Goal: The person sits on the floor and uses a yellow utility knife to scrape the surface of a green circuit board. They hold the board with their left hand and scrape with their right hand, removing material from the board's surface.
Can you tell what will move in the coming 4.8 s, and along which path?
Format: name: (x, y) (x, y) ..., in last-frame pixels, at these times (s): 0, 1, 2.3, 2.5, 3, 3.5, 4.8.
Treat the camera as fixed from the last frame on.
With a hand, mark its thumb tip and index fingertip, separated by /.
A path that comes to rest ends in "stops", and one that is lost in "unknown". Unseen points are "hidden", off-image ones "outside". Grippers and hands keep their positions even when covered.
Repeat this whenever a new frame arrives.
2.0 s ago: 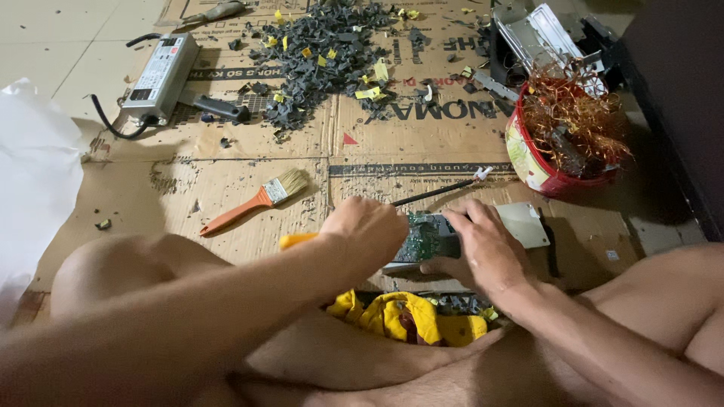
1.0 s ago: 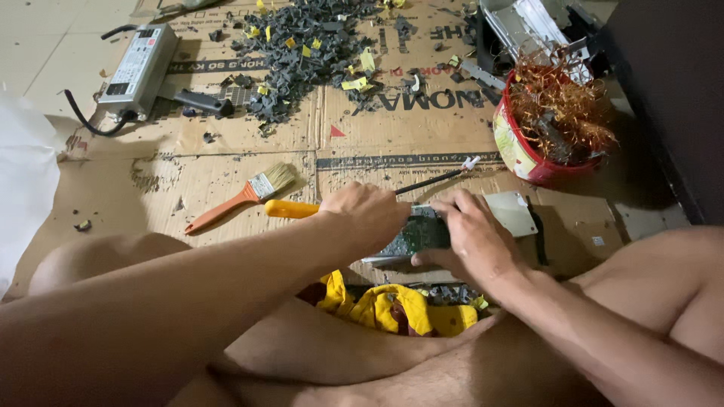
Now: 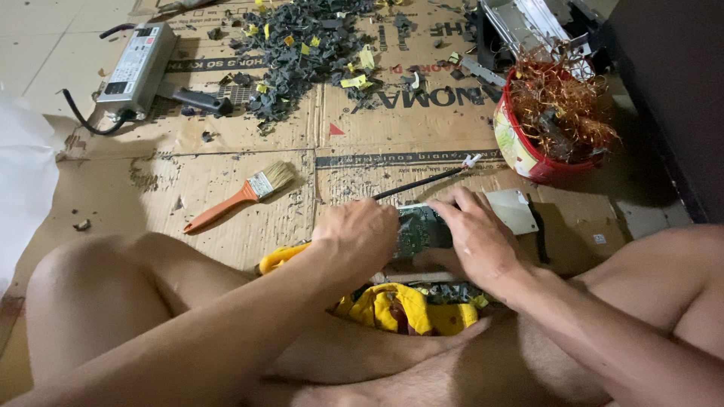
yellow-handled utility knife: (294, 253) (314, 227) (275, 317) (268, 341) (282, 323) (287, 339) hidden
green circuit board with grey coating: (423, 230) (430, 228) (407, 227) stops
left hand: (380, 230)/(374, 245) (384, 236)/(375, 241) (358, 272)/(359, 278) (360, 258)/(358, 265) (372, 243)/(372, 262) (377, 270)/(374, 282) (370, 262)/(370, 276)
right hand: (424, 262)/(431, 209) (464, 228)/(433, 210) (409, 256)/(440, 214) (405, 255)/(442, 213) (403, 265)/(440, 217) (408, 256)/(442, 214) (415, 254)/(444, 215)

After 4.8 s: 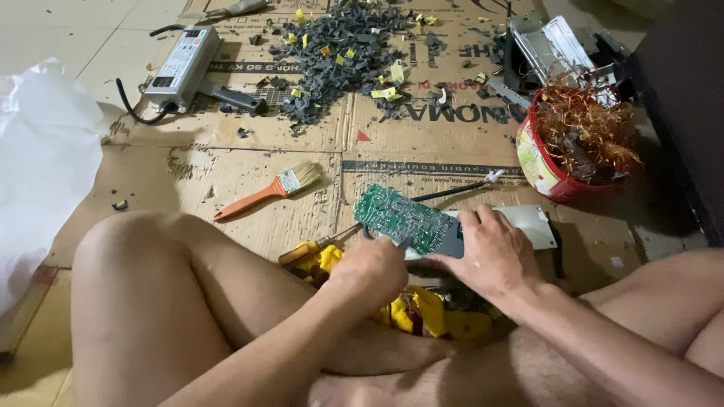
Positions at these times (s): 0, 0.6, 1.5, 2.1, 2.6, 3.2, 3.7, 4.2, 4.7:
left hand: (387, 262)/(385, 276) (397, 274)/(395, 278) (394, 283)/(389, 283) (403, 272)/(398, 271) (407, 272)/(404, 279) (408, 264)/(400, 273) (396, 270)/(392, 277) (419, 274)/(404, 272) (413, 276)/(404, 271)
right hand: (430, 258)/(461, 223) (425, 249)/(460, 220) (425, 255)/(462, 223) (442, 246)/(466, 224) (452, 231)/(461, 224) (446, 258)/(463, 225) (432, 242)/(461, 224) (466, 240)/(458, 225) (447, 244)/(455, 216)

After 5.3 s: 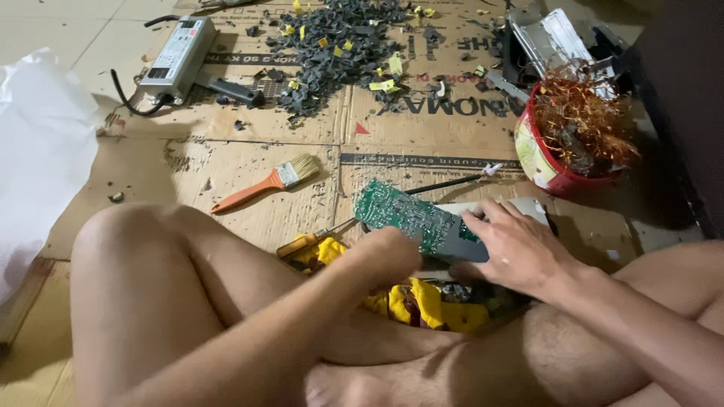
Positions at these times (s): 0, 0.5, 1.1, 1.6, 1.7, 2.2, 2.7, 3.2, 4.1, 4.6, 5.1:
yellow-handled utility knife: hidden hidden hidden hidden (321, 277) (303, 283) (299, 279) (399, 229) (271, 305) (307, 261) (317, 180)
green circuit board with grey coating: (430, 226) (427, 225) (432, 228) (432, 231) (435, 230) (428, 229) (432, 226) (444, 222) (437, 225) (450, 225) (453, 225)
left hand: (402, 249)/(398, 264) (397, 246)/(393, 260) (410, 248)/(398, 257) (408, 251)/(400, 258) (404, 255)/(402, 263) (394, 253)/(390, 265) (384, 255)/(382, 264) (384, 254)/(379, 258) (383, 262)/(371, 262) (312, 209)/(310, 213) (320, 251)/(313, 222)
right hand: (463, 267)/(457, 220) (475, 268)/(462, 215) (470, 263)/(458, 215) (457, 268)/(463, 218) (482, 255)/(464, 216) (449, 270)/(459, 217) (456, 268)/(464, 218) (439, 226)/(475, 224) (458, 266)/(416, 198) (432, 252)/(451, 204) (420, 247)/(429, 204)

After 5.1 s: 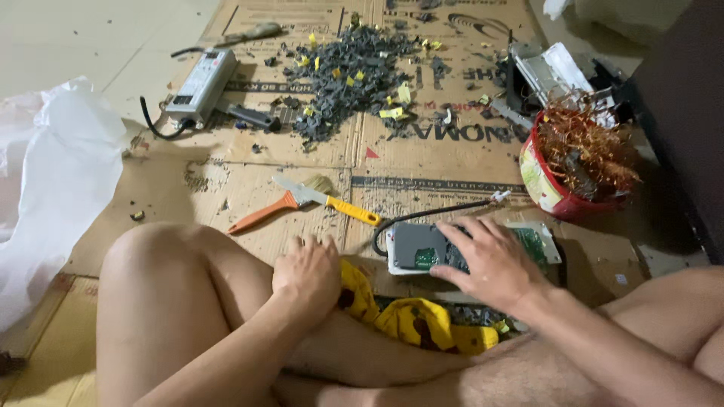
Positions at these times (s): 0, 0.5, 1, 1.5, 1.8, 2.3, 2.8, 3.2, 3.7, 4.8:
green circuit board with grey coating: (462, 248) (455, 251) (456, 251) (453, 253) (454, 253) (452, 248) (450, 246) (449, 247) (437, 247) (440, 249)
left hand: (332, 271)/(325, 242) (375, 273)/(371, 272) (403, 302)/(402, 278) (418, 294)/(411, 282) (398, 295)/(413, 263) (397, 299)/(404, 260) (401, 281)/(409, 255) (396, 294)/(405, 268) (383, 285)/(394, 254) (413, 272)/(406, 239)
right hand: (430, 269)/(438, 227) (426, 272)/(445, 231) (439, 275)/(442, 225) (437, 274)/(443, 229) (436, 274)/(444, 231) (433, 272)/(445, 231) (442, 265)/(447, 230) (437, 270)/(451, 235) (415, 267)/(456, 232) (449, 265)/(450, 222)

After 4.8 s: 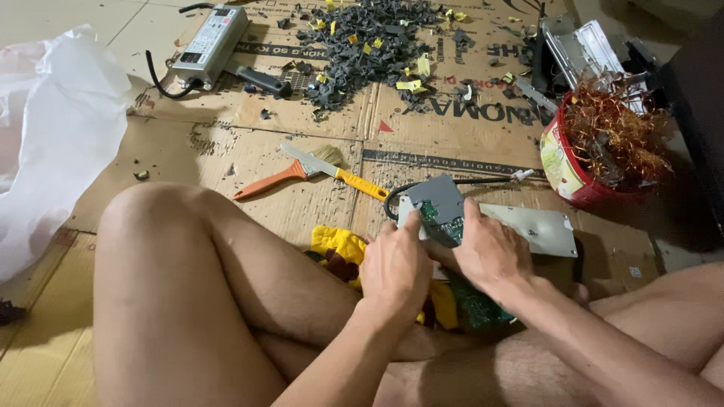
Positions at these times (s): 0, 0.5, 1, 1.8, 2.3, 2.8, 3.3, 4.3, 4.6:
green circuit board with grey coating: (451, 230) (454, 235) (456, 237) (455, 236) (458, 235) (449, 238) (482, 268) (443, 252) (470, 259)
left hand: (422, 251)/(417, 218) (409, 242)/(419, 207) (416, 243)/(418, 208) (416, 219)/(429, 207) (425, 210)/(426, 201) (401, 226)/(406, 231) (399, 228)/(402, 234) (401, 230)/(397, 238) (404, 233)/(404, 240)
right hand: (460, 247)/(464, 202) (462, 252)/(466, 217) (470, 245)/(471, 217) (478, 244)/(471, 213) (478, 217)/(472, 233) (475, 243)/(452, 188) (422, 221)/(415, 193) (426, 205)/(431, 211) (445, 185)/(452, 188)

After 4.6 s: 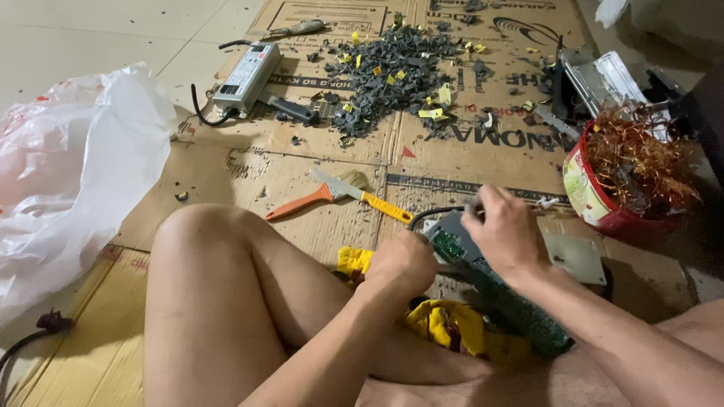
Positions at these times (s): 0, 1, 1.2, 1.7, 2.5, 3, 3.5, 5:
green circuit board with grey coating: (493, 283) (461, 258) (457, 258) stops
left hand: (427, 256)/(427, 263) (411, 279)/(419, 272) (401, 280)/(409, 284) (405, 279)/(411, 285) (413, 291)/(421, 267) (407, 281)/(425, 256) (419, 271)/(427, 255) (424, 234)/(426, 239)
right hand: (466, 210)/(473, 213) (448, 274)/(457, 232) (446, 276)/(455, 230) (441, 276)/(457, 232) (438, 275)/(455, 232) (435, 273)/(455, 231) (452, 263)/(456, 232) (459, 252)/(445, 229)

